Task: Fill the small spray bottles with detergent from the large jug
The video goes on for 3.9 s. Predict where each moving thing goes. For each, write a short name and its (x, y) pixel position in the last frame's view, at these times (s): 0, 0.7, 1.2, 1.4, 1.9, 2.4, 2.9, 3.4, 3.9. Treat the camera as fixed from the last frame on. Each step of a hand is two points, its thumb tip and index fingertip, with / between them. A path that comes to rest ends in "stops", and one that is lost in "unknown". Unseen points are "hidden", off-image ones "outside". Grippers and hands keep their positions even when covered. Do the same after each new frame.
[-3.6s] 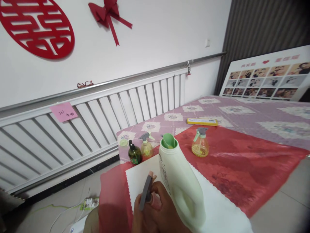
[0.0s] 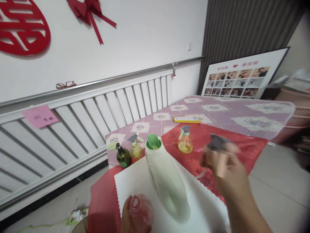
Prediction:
pink translucent bottle: (141, 212) (141, 213) (141, 200) (140, 195) (140, 186) stops
grey and pink spray head: (221, 148) (181, 167) (181, 171) (181, 171) hidden hidden hidden hidden hidden
large pale green detergent jug: (166, 179) (166, 179) (165, 177) (166, 178) (167, 179) (178, 198) (179, 210) (180, 208) (182, 211)
right hand: (207, 151)/(206, 151) (184, 169)/(185, 170) (178, 193)/(176, 181) (171, 192)/(173, 179) (169, 184)/(172, 178) (175, 183)/(189, 192) (169, 197)/(187, 206) (158, 189)/(178, 193) (154, 190)/(175, 190)

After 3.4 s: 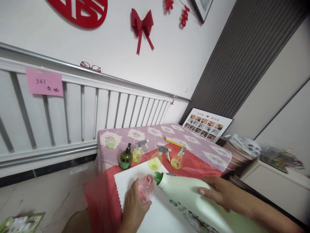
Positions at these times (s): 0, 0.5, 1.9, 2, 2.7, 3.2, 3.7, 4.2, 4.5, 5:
large pale green detergent jug: (201, 205) (206, 206) (213, 206) (213, 206) (215, 205) stops
right hand: (195, 189)/(198, 194) (194, 188)/(199, 192) (191, 182)/(200, 186) (191, 182)/(199, 185) (192, 182)/(202, 184) stops

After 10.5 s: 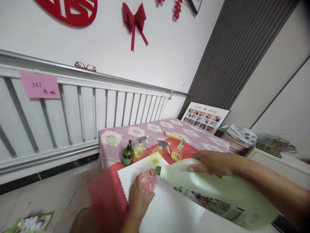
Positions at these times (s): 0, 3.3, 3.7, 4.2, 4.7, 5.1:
pink translucent bottle: (148, 181) (153, 210) (154, 212) (153, 213) (154, 214) (155, 215)
grey and pink spray head: hidden (208, 166) (176, 182) (172, 195) (171, 197) (172, 199)
large pale green detergent jug: (212, 190) (168, 166) stops
left hand: (150, 193)/(140, 172) (153, 225)/(144, 195) (154, 223)/(143, 195) (154, 225)/(145, 196) (153, 230)/(145, 198) (155, 232)/(145, 199)
right hand: (188, 168)/(199, 170) (199, 169)/(191, 163) (172, 186)/(166, 180) (169, 203)/(161, 196) (167, 203)/(160, 192) (167, 205)/(160, 193)

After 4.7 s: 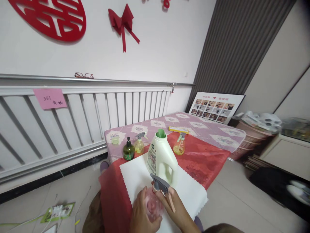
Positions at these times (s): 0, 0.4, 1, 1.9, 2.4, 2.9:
pink translucent bottle: (154, 203) (154, 204) (154, 204) (153, 205) (153, 211) (151, 207)
grey and pink spray head: (161, 185) (162, 187) (163, 187) (161, 187) (154, 187) (154, 188)
left hand: (153, 217)/(145, 189) (154, 220)/(144, 190) (154, 219)/(145, 189) (154, 219)/(145, 189) (152, 221)/(147, 188) (151, 203)/(147, 186)
right hand: (156, 190)/(151, 181) (157, 192)/(151, 182) (155, 191)/(152, 182) (154, 191)/(154, 187) (153, 192)/(159, 189) (153, 194)/(160, 189)

